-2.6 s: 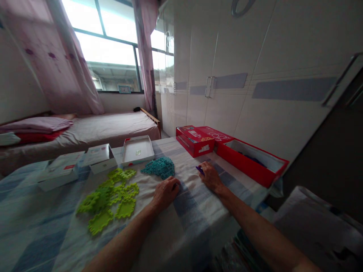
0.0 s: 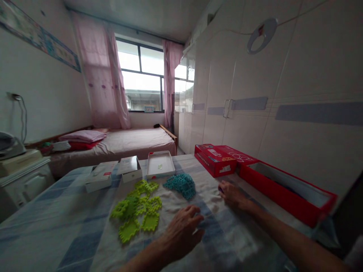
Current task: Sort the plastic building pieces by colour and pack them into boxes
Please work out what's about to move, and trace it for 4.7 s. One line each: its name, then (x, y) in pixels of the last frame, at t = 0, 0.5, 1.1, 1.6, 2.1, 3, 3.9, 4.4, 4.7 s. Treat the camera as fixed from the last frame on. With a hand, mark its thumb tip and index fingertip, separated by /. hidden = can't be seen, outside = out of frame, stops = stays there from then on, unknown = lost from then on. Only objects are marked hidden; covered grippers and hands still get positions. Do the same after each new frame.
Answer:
purple plastic building piece: (221, 189) (211, 178) stops
left hand: (201, 232)/(206, 224) (191, 232)/(197, 225) stops
right hand: (219, 190)/(218, 190) (210, 180)/(208, 178) stops

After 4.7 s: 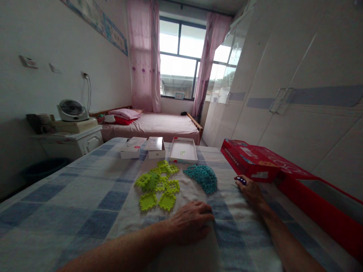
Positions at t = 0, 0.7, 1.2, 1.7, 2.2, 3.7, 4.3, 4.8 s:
purple plastic building piece: (240, 181) (241, 180) (241, 180) (241, 181) (241, 181) (239, 181) (277, 176) hidden
right hand: (237, 181)/(235, 179) (237, 181)/(235, 179) (237, 181)/(235, 179) (237, 182)/(235, 179) (237, 181)/(235, 179) (234, 183)/(236, 178) (271, 173)/(270, 170) (289, 180)/(289, 175)

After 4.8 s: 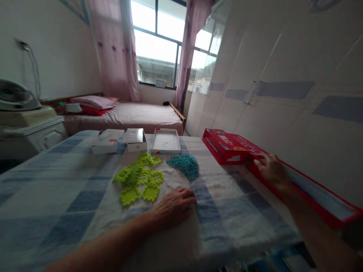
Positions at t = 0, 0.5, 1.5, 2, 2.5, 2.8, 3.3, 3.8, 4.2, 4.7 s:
white box lid with red and teal pattern: (166, 141) (164, 140) (240, 158) (310, 175) (307, 179) (304, 181) (303, 185) (298, 184) (258, 155) (258, 155)
right hand: (255, 160)/(255, 156) (172, 150)/(169, 150) unknown

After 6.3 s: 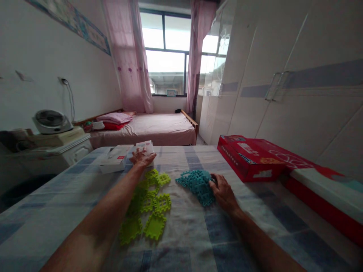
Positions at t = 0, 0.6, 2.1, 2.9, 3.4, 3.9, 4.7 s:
small white box lid: (144, 150) (208, 159) (110, 249) stops
small white box base: (147, 162) (215, 175) (296, 229) stops
bunch of teal building pieces: hidden hidden hidden (217, 186) (233, 188) (286, 209) (274, 209)
left hand: (155, 153)/(146, 149) (207, 177)/(202, 155) (100, 220)/(101, 202) (212, 244)/(218, 238) stops
right hand: (211, 181)/(209, 175) (221, 172)/(212, 164) (222, 204)/(216, 185) (226, 182)/(225, 193) (237, 180)/(233, 184) (284, 193)/(292, 203) (218, 196)/(218, 184)

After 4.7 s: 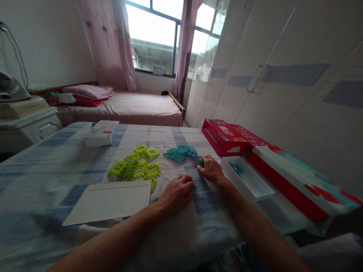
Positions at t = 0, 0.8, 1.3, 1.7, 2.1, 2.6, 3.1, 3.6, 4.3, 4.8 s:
bunch of teal building pieces: hidden hidden hidden hidden hidden hidden (185, 153) (194, 145) (212, 150) (243, 165)
left hand: (191, 193)/(196, 189) (192, 193)/(196, 190) (190, 207)/(192, 209) (186, 187)/(188, 189) (184, 187)/(187, 188) (186, 187)/(189, 187) stops

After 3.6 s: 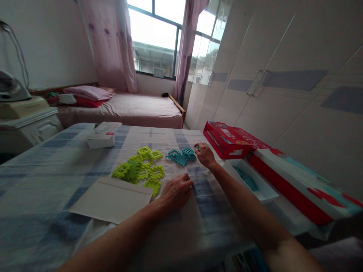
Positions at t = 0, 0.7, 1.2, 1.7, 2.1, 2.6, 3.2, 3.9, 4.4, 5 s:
bunch of teal building pieces: (197, 148) (216, 153) (247, 168) hidden hidden hidden hidden hidden hidden hidden
bunch of teal building pieces: (188, 154) (188, 154) (188, 154) (188, 154) (203, 154) (250, 177) hidden hidden hidden hidden
bunch of teal building pieces: hidden hidden hidden hidden (180, 160) (180, 160) (180, 160) (181, 160) (176, 156) (213, 157)
right hand: (196, 150)/(195, 148) (210, 153)/(213, 153) (237, 164)/(243, 158) (189, 158)/(187, 151) (203, 158)/(202, 155) (251, 176)/(252, 174) (246, 175)/(244, 172) (182, 165)/(182, 154) (175, 162)/(175, 153) (209, 160)/(213, 151)

